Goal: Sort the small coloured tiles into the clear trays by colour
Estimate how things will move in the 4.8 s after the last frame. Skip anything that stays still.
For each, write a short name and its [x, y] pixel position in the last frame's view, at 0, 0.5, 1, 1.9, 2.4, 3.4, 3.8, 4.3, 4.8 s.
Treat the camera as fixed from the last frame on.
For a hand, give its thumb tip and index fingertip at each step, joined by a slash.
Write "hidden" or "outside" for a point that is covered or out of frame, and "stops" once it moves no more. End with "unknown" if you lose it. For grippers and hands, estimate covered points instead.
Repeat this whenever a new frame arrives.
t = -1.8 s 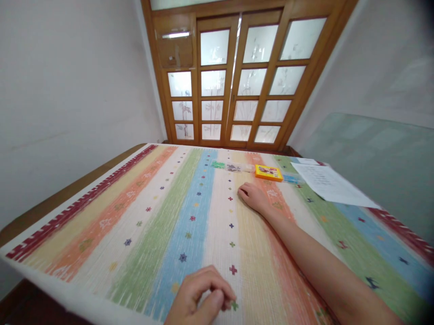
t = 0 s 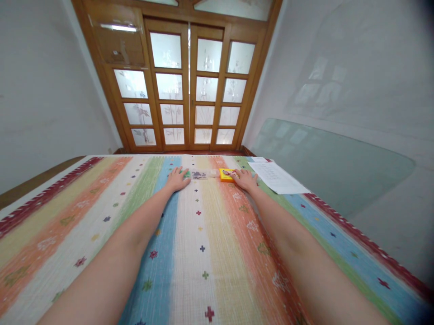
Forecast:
yellow plastic box with picture label: [229, 175] [214, 181] [194, 185] [194, 180] stops
clear box for blue tiles: [241, 182] [236, 183] [229, 183] [215, 183] [193, 194] [187, 200] [184, 196] stops
clear box for green tiles: [184, 174] [165, 181] [139, 188] stops
clear box for dark brown tiles: [199, 175] [182, 182] [158, 186] [158, 182] stops
small clear box for yellow tiles: [213, 173] [197, 180] [175, 183] [175, 178] stops
left hand: [190, 180]/[188, 170] [169, 187]/[169, 177] [152, 190]/[151, 180] [185, 187]/[189, 179] [184, 201]/[188, 188] [182, 201]/[181, 183] [177, 197]/[178, 185] [174, 196]/[180, 186] [177, 191]/[180, 185]
right hand: [232, 174]/[235, 171] [215, 179]/[219, 176] [205, 183]/[204, 178] [211, 183]/[212, 174] [196, 199]/[193, 190] [194, 193]/[189, 189] [194, 189]/[190, 186] [193, 196]/[188, 189] [189, 199]/[187, 183]

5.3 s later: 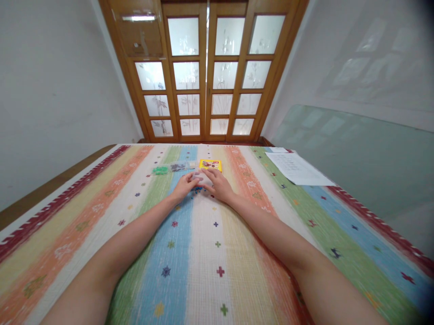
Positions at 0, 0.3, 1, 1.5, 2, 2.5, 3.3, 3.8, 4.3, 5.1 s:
yellow plastic box with picture label: [211, 165] [211, 165] [211, 165] [211, 165] [211, 165] [208, 166] [208, 171] [201, 168] [207, 164] [209, 162]
clear box for blue tiles: [202, 180] [202, 179] [202, 179] [234, 166] [239, 168] stops
left hand: [201, 179]/[201, 174] [201, 179]/[201, 176] [202, 179]/[201, 174] [198, 183]/[198, 175] [212, 194]/[213, 183] [205, 188]/[208, 189] [198, 175]/[197, 168] [189, 171]/[193, 166] [186, 172]/[191, 166] [189, 168]/[191, 167]
right hand: [203, 184]/[202, 169] [203, 184]/[201, 168] [202, 185]/[201, 169] [232, 169]/[234, 162] [219, 174]/[219, 165] [210, 172]/[208, 163] [216, 166]/[214, 165] [215, 169]/[211, 162] [220, 164]/[216, 167] [222, 163]/[218, 167]

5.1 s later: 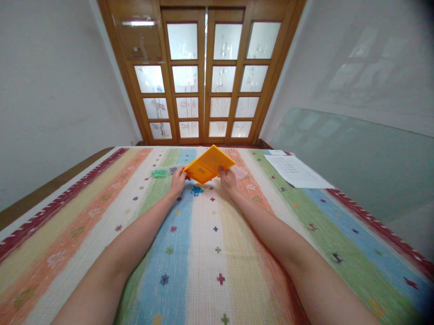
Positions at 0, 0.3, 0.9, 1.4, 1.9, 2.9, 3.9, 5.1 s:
yellow plastic box with picture label: [208, 165] [202, 170] [198, 166] [199, 169] [212, 167] stops
small clear box for yellow tiles: hidden hidden hidden hidden [190, 169] [194, 171] [202, 178] [199, 178]
left hand: [188, 172]/[190, 170] [190, 169]/[191, 170] [185, 170]/[190, 169] [191, 171]/[194, 171] [192, 177]/[193, 176] [194, 177]/[193, 167] [196, 185]/[199, 171] [194, 176]/[197, 172]
right hand: [221, 167]/[217, 170] [210, 177]/[211, 161] [207, 180]/[209, 162] [206, 181]/[202, 169] [219, 174]/[215, 165] [211, 178]/[207, 172] [211, 175]/[204, 170] [203, 182]/[200, 176]

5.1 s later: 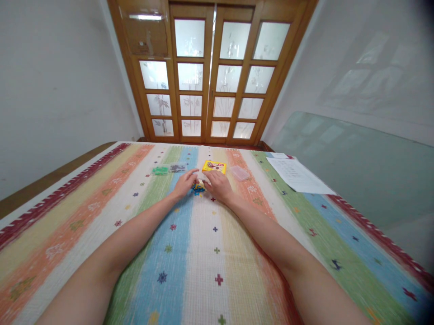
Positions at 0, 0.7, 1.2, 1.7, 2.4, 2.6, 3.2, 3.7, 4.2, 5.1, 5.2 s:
clear box for dark brown tiles: [177, 168] [174, 170] [178, 169] [193, 176] [201, 178] [203, 175] [202, 172] [202, 170] [197, 168] [191, 170] [191, 170]
small clear box for yellow tiles: [201, 177] [192, 170] [193, 170] hidden hidden hidden hidden hidden hidden hidden hidden
left hand: [196, 175]/[199, 171] [178, 177]/[178, 168] [178, 173]/[176, 166] [199, 180]/[195, 170] [200, 186]/[199, 169] [196, 183]/[197, 165] [191, 178]/[194, 163] [188, 176]/[193, 165] [193, 175]/[189, 159] [191, 174]/[186, 161] [190, 173]/[185, 161]
right hand: [204, 182]/[201, 175] [198, 169]/[195, 163] [198, 174]/[195, 169] [201, 183]/[198, 176] [210, 175]/[206, 172] [216, 171]/[211, 168] [219, 171]/[213, 169] [218, 172]/[211, 168] [209, 175]/[205, 167] [203, 182]/[199, 172] [203, 182]/[198, 173]

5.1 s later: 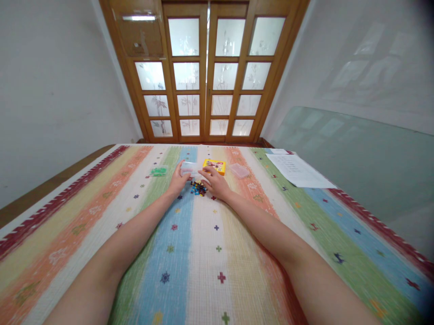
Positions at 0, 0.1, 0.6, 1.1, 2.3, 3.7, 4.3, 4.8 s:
clear box for green tiles: [159, 172] [159, 172] [159, 172] [159, 172] [166, 164] [200, 177] [198, 173] [200, 171]
clear box for dark brown tiles: [191, 170] [190, 170] [177, 166] hidden [180, 167] stops
left hand: [191, 174]/[185, 161] [190, 173]/[184, 161] [175, 168]/[167, 163] unknown
right hand: [203, 181]/[198, 172] [202, 181]/[198, 172] [202, 181]/[198, 172] [203, 180]/[199, 172] [210, 175]/[207, 173] [213, 171]/[209, 169] [214, 173]/[208, 170] [216, 171]/[210, 168]

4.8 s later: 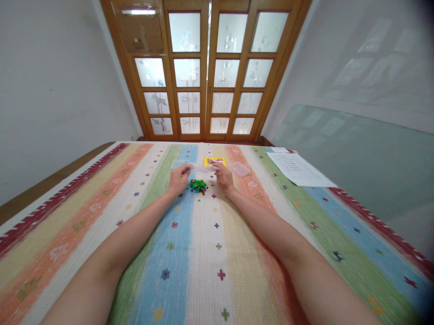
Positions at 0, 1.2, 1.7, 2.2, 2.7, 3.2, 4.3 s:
clear box for green tiles: [200, 169] [196, 169] [188, 165] [174, 165] [163, 165] [164, 164] [160, 166]
left hand: [189, 172]/[194, 168] [197, 170]/[193, 165] [190, 167]/[187, 163] unknown
right hand: [217, 169]/[210, 166] [202, 179]/[200, 168] [205, 176]/[204, 166] [236, 167]/[236, 164] [237, 169]/[234, 165] [229, 171]/[227, 166] [222, 173]/[221, 166]

